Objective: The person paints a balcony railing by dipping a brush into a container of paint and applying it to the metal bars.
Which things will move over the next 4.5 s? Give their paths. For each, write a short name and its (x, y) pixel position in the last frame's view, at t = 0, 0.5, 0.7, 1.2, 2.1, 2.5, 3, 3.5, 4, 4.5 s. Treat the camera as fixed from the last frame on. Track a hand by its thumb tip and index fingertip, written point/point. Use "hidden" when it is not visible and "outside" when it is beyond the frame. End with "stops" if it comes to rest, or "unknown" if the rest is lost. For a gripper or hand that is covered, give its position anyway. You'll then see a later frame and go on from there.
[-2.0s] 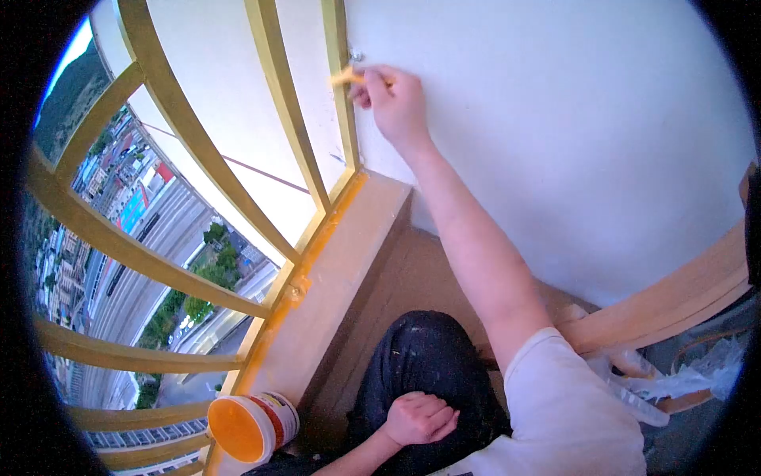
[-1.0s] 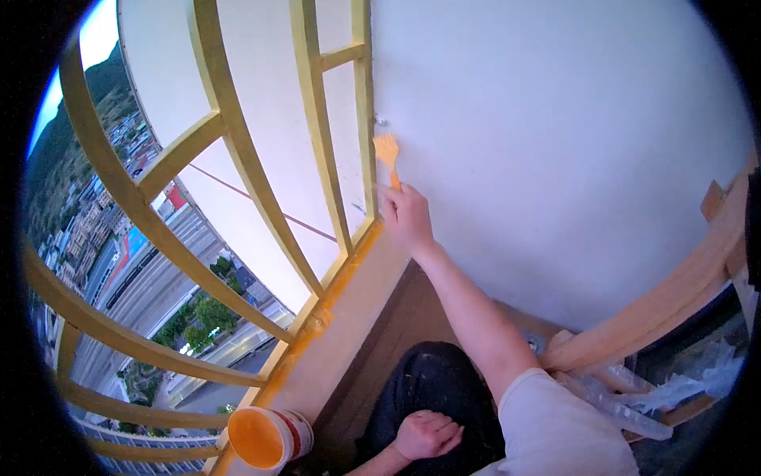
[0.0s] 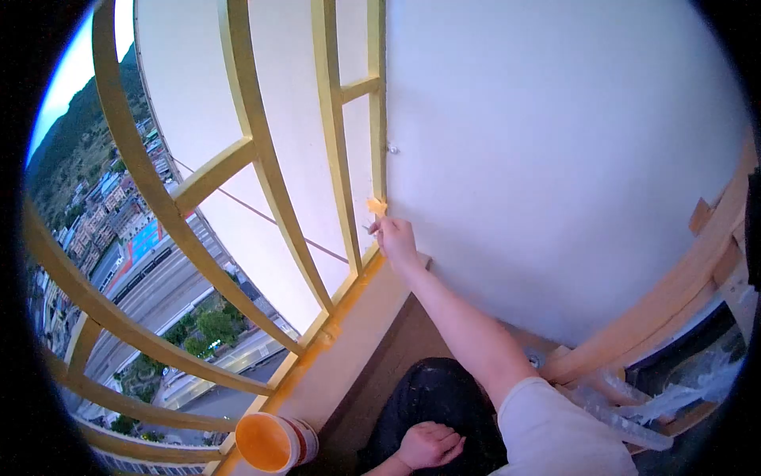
small orange paintbrush: (378, 215) (383, 248) (378, 251) (376, 194) (382, 241) (387, 234) (382, 237) (381, 241) (372, 222) (406, 78)
right hand: (378, 215)/(367, 230) (381, 247)/(374, 256) (375, 251)/(368, 257) (384, 207)/(374, 188) (375, 240)/(367, 243) (383, 231)/(377, 236) (379, 234)/(370, 240) (378, 240)/(368, 248) (381, 235)/(376, 221) (411, 109)/(415, 92)

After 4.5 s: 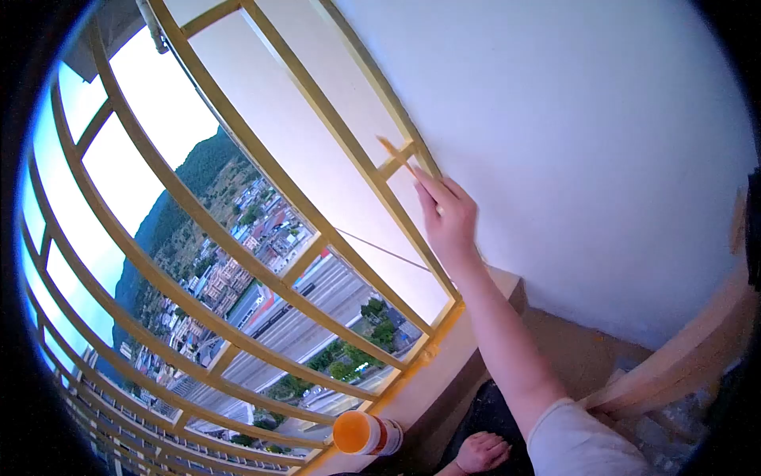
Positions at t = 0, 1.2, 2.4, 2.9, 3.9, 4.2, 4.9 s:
small orange paintbrush: (407, 165) (453, 346) (452, 351) (396, 391) outside outside (418, 448)
white tub of orange paint: (365, 433) (365, 433) (365, 433) (360, 431) outside outside outside
left hand: (513, 451)/(506, 446) (483, 466)/(480, 459) outside/(497, 473) (383, 437)/(347, 436) outside outside outside/(400, 471)
right hand: (418, 189)/(418, 173) (467, 346)/(463, 348) (463, 352)/(457, 346) (392, 404)/(387, 407) outside outside (420, 454)/(400, 462)

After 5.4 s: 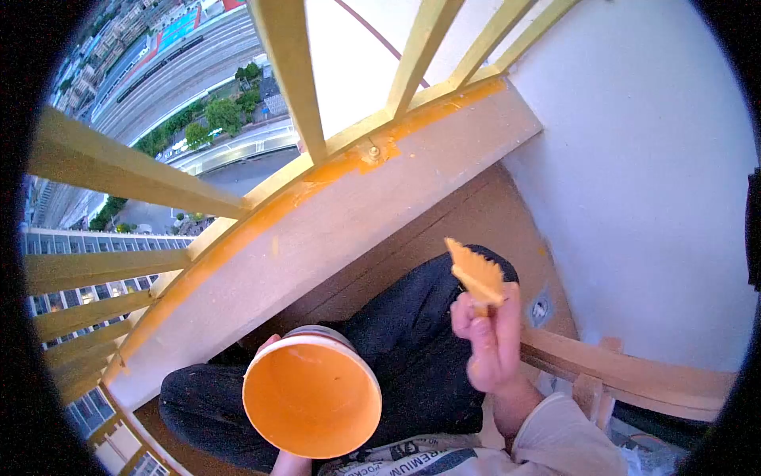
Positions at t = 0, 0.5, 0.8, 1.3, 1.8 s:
small orange paintbrush: (480, 295) (366, 403) (307, 411) (319, 417) (324, 421)
white tub of orange paint: (312, 392) (294, 410) (291, 417) (295, 417) (299, 417)
left hand: (269, 370)/(274, 346) (331, 396)/(256, 360) (340, 402)/(254, 363) unknown
right hand: (463, 319)/(464, 296) (418, 414)/(422, 405) (351, 419)/(342, 423) (364, 426)/(356, 430) (364, 427)/(353, 428)

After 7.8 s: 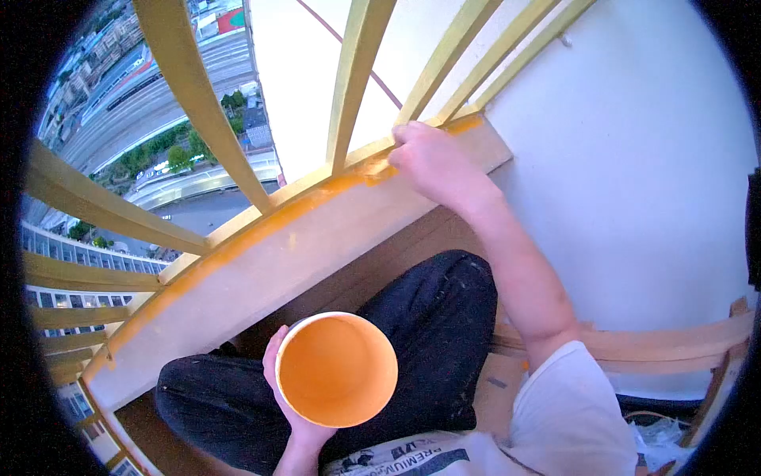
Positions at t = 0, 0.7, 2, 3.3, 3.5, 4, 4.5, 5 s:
small orange paintbrush: (390, 163) (391, 150) (328, 194) (202, 331) (192, 351) (218, 472) (198, 467) (159, 338)
white tub of orange paint: (335, 369) (332, 366) (340, 369) (310, 456) (291, 464) (236, 449) (247, 432) (245, 473)
left hand: (351, 394)/(278, 346) (354, 389)/(281, 344) (359, 390)/(282, 346) (340, 475)/(247, 436) (319, 475)/(229, 446) (267, 450)/(179, 424) (275, 443)/(190, 413) (236, 462)/(193, 456)
right hand: (401, 159)/(404, 161) (402, 161)/(404, 159) (345, 219)/(330, 203) (222, 338)/(209, 328) (211, 356)/(193, 350) (227, 473)/(209, 471) (202, 472)/(192, 463) (178, 349)/(164, 346)

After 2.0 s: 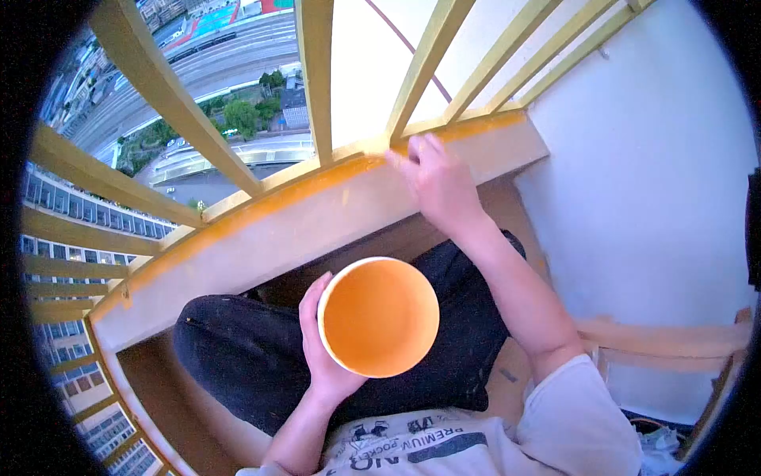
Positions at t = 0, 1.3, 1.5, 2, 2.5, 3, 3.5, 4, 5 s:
small orange paintbrush: (390, 152) (249, 259) (242, 267) (237, 400) (219, 386) (196, 266) (195, 249) (190, 256) (184, 245)
white tub of orange paint: (377, 317) (335, 399) (310, 408) (258, 383) (272, 368) (254, 419) (250, 413) stops
left hand: (390, 342)/(324, 286) (358, 426)/(272, 372) (334, 426)/(247, 384) (287, 392)/(198, 353) (296, 386)/(212, 345) (245, 408)/(199, 397) (242, 404)/(205, 399) (243, 403)/(201, 401) (250, 406)/(206, 401)
right hand: (403, 176)/(391, 161) (269, 268)/(258, 255) (265, 271)/(247, 262) (245, 404)/(227, 397) (222, 392)/(217, 377) (215, 278)/(200, 274) (207, 252)/(191, 258) (205, 260)/(188, 258) (199, 255)/(180, 252)

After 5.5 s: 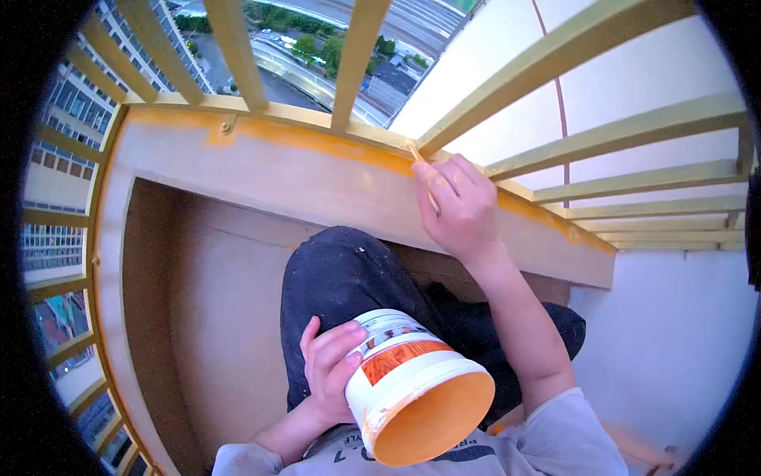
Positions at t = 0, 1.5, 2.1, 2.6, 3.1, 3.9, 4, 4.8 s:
small orange paintbrush: (422, 167) (332, 157) (491, 195) (478, 210) (509, 202) (477, 172) (466, 157) (407, 155)
left hand: (391, 375)/(356, 354) (395, 382)/(354, 351) (368, 364)/(336, 346) unknown
right hand: (416, 180)/(410, 163) (348, 176)/(335, 158) (481, 215)/(479, 194) (492, 235)/(491, 215) (502, 229)/(503, 210) (478, 190)/(474, 177) (467, 177)/(462, 163) (407, 183)/(401, 167)

